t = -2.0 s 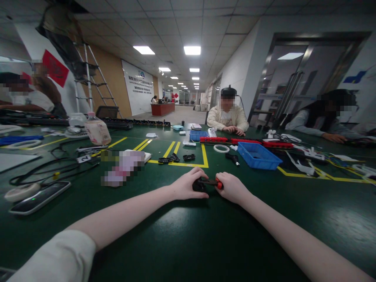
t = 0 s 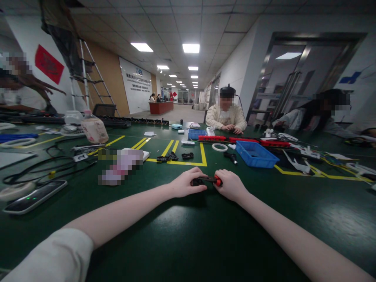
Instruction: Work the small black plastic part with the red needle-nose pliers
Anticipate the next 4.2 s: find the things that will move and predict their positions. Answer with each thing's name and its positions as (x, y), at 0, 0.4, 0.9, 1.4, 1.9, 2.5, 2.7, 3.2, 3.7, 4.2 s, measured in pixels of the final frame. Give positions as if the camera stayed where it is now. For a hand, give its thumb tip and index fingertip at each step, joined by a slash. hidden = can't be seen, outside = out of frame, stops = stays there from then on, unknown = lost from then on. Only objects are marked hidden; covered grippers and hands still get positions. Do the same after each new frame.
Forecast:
left hand: (206, 189)/(210, 179) (206, 188)/(211, 176) (206, 189)/(209, 179) (207, 189)/(207, 181) (207, 193)/(206, 183) (207, 191)/(205, 178) (206, 191)/(203, 179) (206, 190)/(203, 178) (201, 176)/(201, 169) (194, 170)/(199, 164)

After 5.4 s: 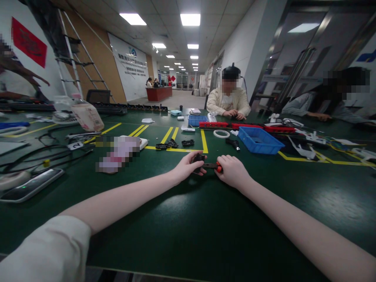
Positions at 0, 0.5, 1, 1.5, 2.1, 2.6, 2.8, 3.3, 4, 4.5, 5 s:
left hand: (203, 162)/(204, 152) (204, 164)/(204, 153) (207, 176)/(203, 153) (208, 174)/(201, 158) (209, 175)/(201, 162) (209, 174)/(202, 162) (209, 174)/(202, 162) (206, 175)/(206, 163) stops

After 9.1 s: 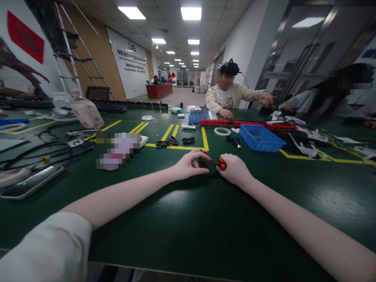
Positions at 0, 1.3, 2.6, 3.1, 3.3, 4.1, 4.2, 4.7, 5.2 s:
red needle-nose pliers: (220, 164) (220, 164) (219, 163) (220, 164) (221, 164) (223, 162) (226, 160) (229, 159) (232, 162)
left hand: (208, 173)/(210, 161) (209, 172)/(208, 160) (209, 173)/(210, 160) (208, 173)/(210, 161) (209, 173)/(210, 162) (207, 169)/(209, 159) (207, 169)/(207, 161) (205, 173)/(207, 164) (202, 171)/(202, 158)
right hand: (219, 166)/(221, 166) (217, 166)/(221, 166) (217, 167)/(222, 167) (217, 167)/(221, 168) (217, 168)/(221, 168) (216, 166)/(225, 165) (219, 165)/(228, 164) (223, 165)/(229, 161) (231, 168)/(236, 161)

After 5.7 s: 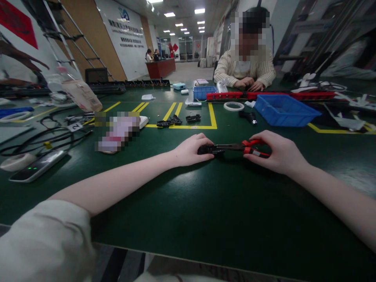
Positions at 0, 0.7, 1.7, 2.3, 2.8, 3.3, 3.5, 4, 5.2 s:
left hand: (213, 157)/(215, 148) (214, 159)/(219, 150) (218, 161)/(221, 152) stops
right hand: (245, 155)/(250, 144) (241, 158)/(245, 148) (242, 159)/(244, 148) (241, 160)/(245, 147) (243, 159)/(246, 146) (244, 156)/(246, 146) (242, 157)/(244, 147) stops

